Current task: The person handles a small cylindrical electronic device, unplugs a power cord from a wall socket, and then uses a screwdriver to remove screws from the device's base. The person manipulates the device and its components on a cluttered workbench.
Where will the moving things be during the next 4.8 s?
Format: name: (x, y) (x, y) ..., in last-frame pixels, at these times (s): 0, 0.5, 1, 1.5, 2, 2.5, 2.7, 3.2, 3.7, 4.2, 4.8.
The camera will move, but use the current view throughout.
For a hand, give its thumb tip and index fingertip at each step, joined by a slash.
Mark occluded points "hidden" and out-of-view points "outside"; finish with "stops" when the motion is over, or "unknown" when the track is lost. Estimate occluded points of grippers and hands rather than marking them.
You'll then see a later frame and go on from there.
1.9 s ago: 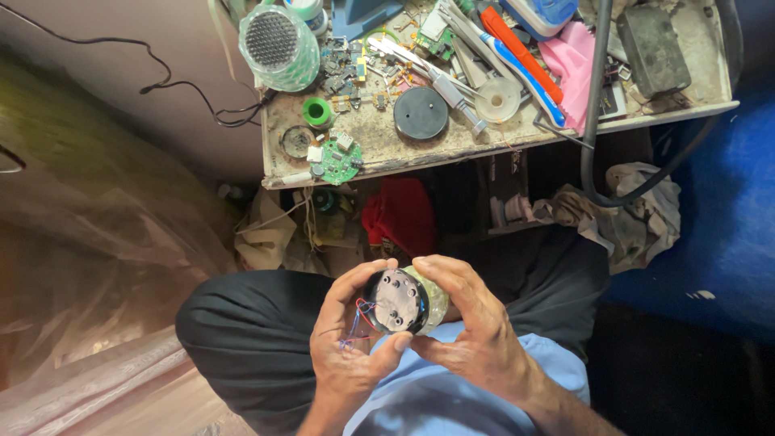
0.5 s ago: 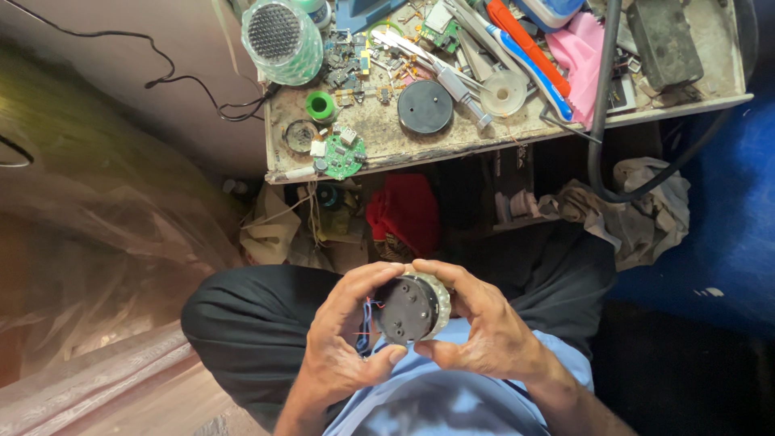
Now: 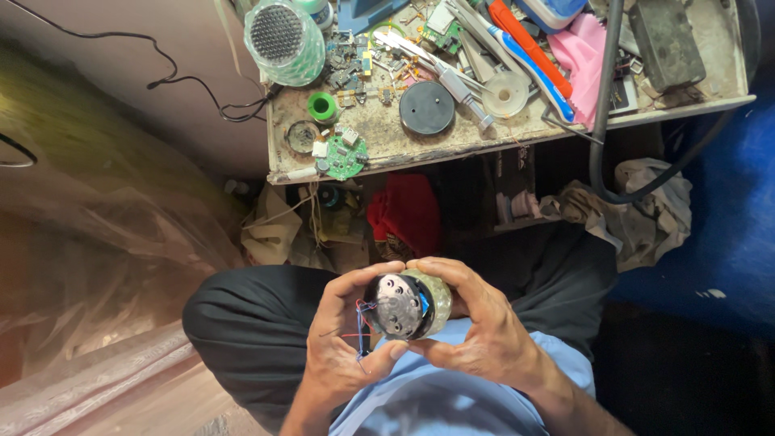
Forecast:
small cylindrical device with black base and wires: (407, 305) (407, 304) (407, 300) (404, 298) (406, 296) (414, 288) (418, 287) (407, 293) (407, 296) (409, 299) (408, 290)
left hand: (406, 348)/(377, 270) (376, 345)/(376, 263) (399, 342)/(380, 263) (414, 336)/(374, 264) (415, 334)/(378, 261) (414, 325)/(383, 257) (397, 301)/(386, 270) (370, 285)/(372, 273) (372, 297)/(370, 280) (373, 295)/(369, 285) (413, 341)/(370, 258)
right hand: (415, 348)/(419, 265) (423, 352)/(417, 261) (419, 350)/(415, 262) (409, 335)/(420, 263) (410, 339)/(421, 262) (415, 328)/(427, 248) (417, 326)/(427, 247) (408, 331)/(416, 251) (406, 329)/(409, 257) (418, 334)/(410, 254) (422, 333)/(410, 258)

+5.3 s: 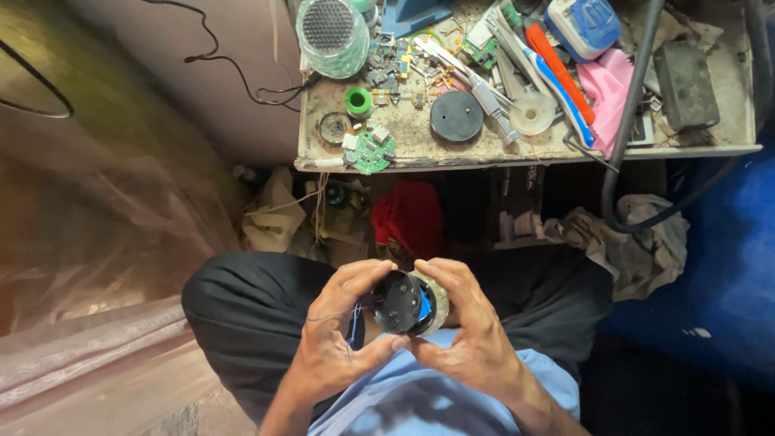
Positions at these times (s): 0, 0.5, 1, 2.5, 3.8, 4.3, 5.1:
left hand: (402, 343)/(389, 266) (410, 349)/(385, 268) (413, 350)/(388, 272) (419, 351)/(390, 277) (430, 333)/(405, 254) (429, 337)/(401, 259) (415, 344)/(414, 261)
right hand: (409, 344)/(419, 264) (402, 349)/(416, 269) (409, 351)/(415, 273) (412, 350)/(416, 287) (420, 334)/(434, 259) (417, 346)/(430, 263) (417, 345)/(428, 271)

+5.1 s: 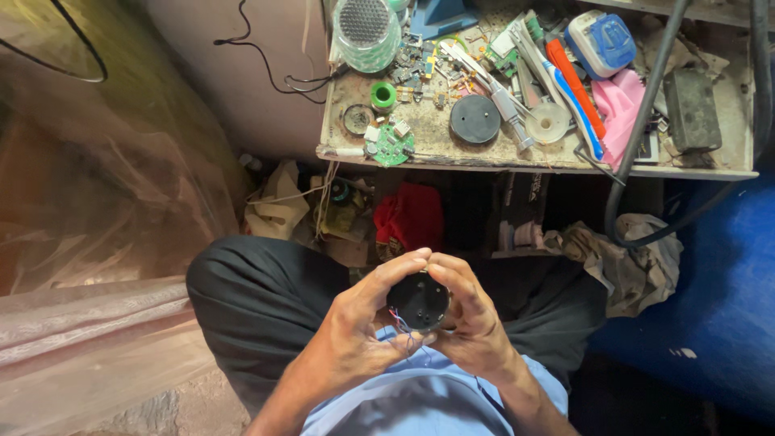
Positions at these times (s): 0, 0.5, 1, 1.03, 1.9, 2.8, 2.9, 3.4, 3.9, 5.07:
small cylindrical device with black base and wires: (419, 302) (415, 293) (419, 287) (419, 286) (437, 270) (441, 268) (430, 272) (421, 276) (419, 282) (415, 284)
left hand: (416, 339)/(422, 257) (427, 338)/(420, 252) (435, 328)/(420, 250) (436, 327)/(420, 249) (455, 304)/(438, 234) (450, 305)/(440, 228) (437, 308)/(434, 228) (391, 304)/(422, 233) (397, 319)/(433, 244) (401, 320)/(403, 239)
right hand: (415, 342)/(433, 269) (408, 335)/(437, 253) (417, 330)/(450, 246) (418, 328)/(451, 243) (429, 306)/(452, 239) (438, 300)/(459, 240) (427, 305)/(452, 245) (418, 319)/(439, 251) (417, 320)/(436, 255) (407, 329)/(431, 252)

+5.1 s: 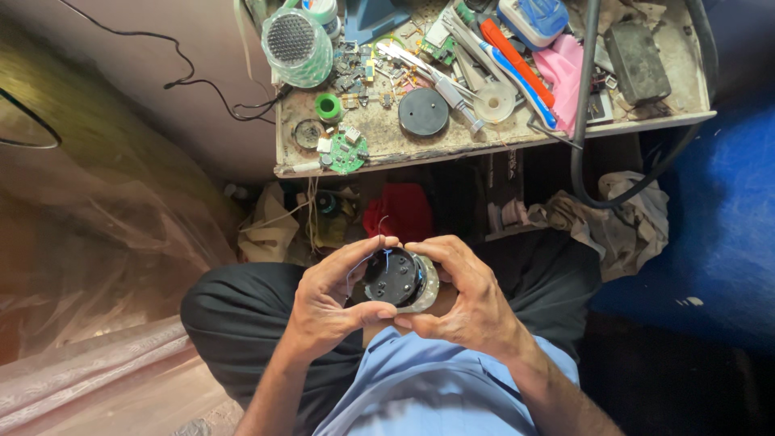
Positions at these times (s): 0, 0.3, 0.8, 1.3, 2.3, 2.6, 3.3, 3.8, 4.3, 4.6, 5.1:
small cylindrical device with black base and wires: (400, 280) (400, 281) (399, 281) (399, 281) (429, 143) (425, 142) (424, 144) (425, 146) (424, 144) (426, 143) (441, 122)
left hand: (391, 317)/(381, 238) (391, 319)/(380, 239) (392, 321)/(379, 240) (399, 318)/(387, 244) (435, 174)/(433, 101) (424, 172)/(423, 78) (426, 175)/(402, 56) (428, 183)/(404, 62) (437, 181)/(404, 65) (439, 179)/(406, 61) (452, 161)/(413, 25)
right hand: (400, 324)/(409, 246) (400, 325)/(409, 247) (406, 319)/(409, 247) (403, 320)/(412, 249) (426, 180)/(447, 117) (422, 180)/(447, 118) (419, 183)/(445, 119) (417, 185)/(450, 116) (415, 184)/(446, 120) (421, 180)/(449, 118) (436, 171)/(451, 95)

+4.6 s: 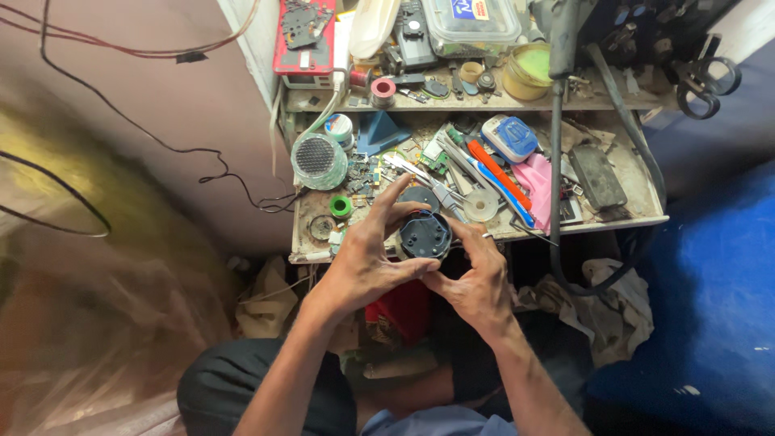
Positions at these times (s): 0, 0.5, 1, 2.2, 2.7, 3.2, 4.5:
small cylindrical device with black base and wires: (424, 237) (436, 225) (424, 238) (418, 252) (413, 252) (410, 253) (397, 263)
left hand: (436, 270)/(407, 172) (446, 259)/(414, 151) (407, 238)/(399, 155) (421, 300)/(397, 172) (416, 299)/(394, 174) (422, 303)/(391, 178) (411, 294)/(370, 233)
right hand: (419, 268)/(444, 216) (433, 266)/(444, 201) (419, 278)/(442, 207) (417, 299)/(435, 225) (410, 302)/(433, 226) (407, 299)/(430, 227) (388, 299)/(414, 236)

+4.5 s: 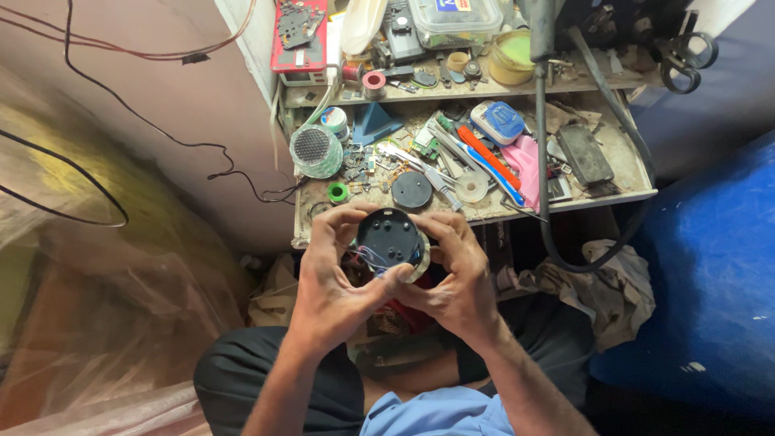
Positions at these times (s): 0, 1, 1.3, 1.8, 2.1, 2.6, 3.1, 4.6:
small cylindrical device with black base and wires: (392, 243) (383, 251) (380, 252) (381, 251) (380, 250) (381, 249) (381, 249) (383, 257)
left hand: (406, 271)/(365, 216) (376, 279)/(357, 219) (360, 268)/(355, 221) (351, 261)/(353, 218) (363, 266)/(355, 217) (377, 274)/(356, 219) (375, 274)/(357, 218) (365, 274)/(361, 230)
right hand: (386, 278)/(408, 217) (370, 284)/(404, 221) (364, 288)/(400, 222) (362, 287)/(398, 220) (363, 287)/(399, 221) (366, 284)/(400, 219) (367, 283)/(400, 219) (360, 290)/(399, 227)

